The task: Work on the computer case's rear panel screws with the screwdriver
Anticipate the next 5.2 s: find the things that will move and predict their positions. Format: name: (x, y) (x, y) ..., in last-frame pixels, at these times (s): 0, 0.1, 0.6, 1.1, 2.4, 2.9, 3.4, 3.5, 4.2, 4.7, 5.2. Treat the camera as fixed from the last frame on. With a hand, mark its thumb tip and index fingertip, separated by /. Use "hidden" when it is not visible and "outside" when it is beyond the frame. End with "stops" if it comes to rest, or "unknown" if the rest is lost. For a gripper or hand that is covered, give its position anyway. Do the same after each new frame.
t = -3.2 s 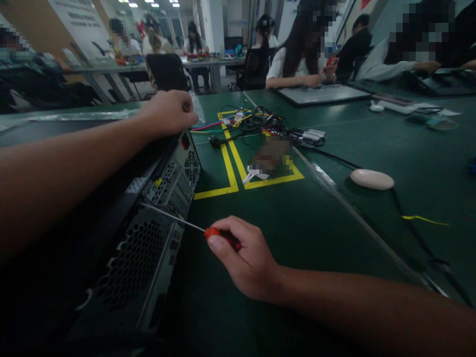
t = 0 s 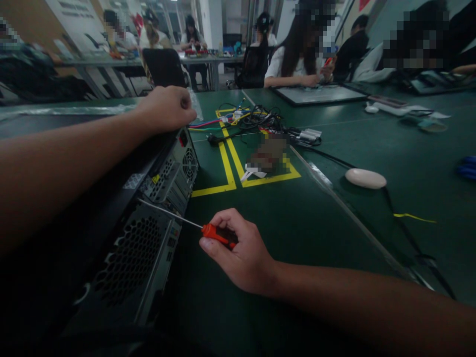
right hand: (201, 242)/(210, 234) (201, 242)/(210, 234) (204, 238)/(205, 235) (201, 247)/(210, 232) (201, 244)/(209, 236) (207, 234)/(203, 237) (203, 244)/(211, 236) (202, 241)/(209, 235) (205, 235)/(205, 234) (207, 233)/(203, 237) (203, 243)/(210, 235)

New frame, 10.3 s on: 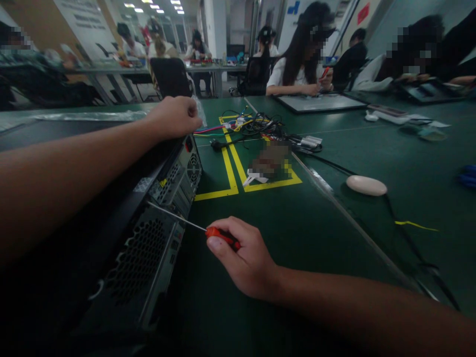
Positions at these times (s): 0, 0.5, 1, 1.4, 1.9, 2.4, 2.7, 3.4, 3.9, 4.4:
right hand: (209, 238)/(207, 239) (205, 246)/(214, 237) (206, 245)/(212, 239) (209, 240)/(207, 237) (204, 246)/(213, 238) stops

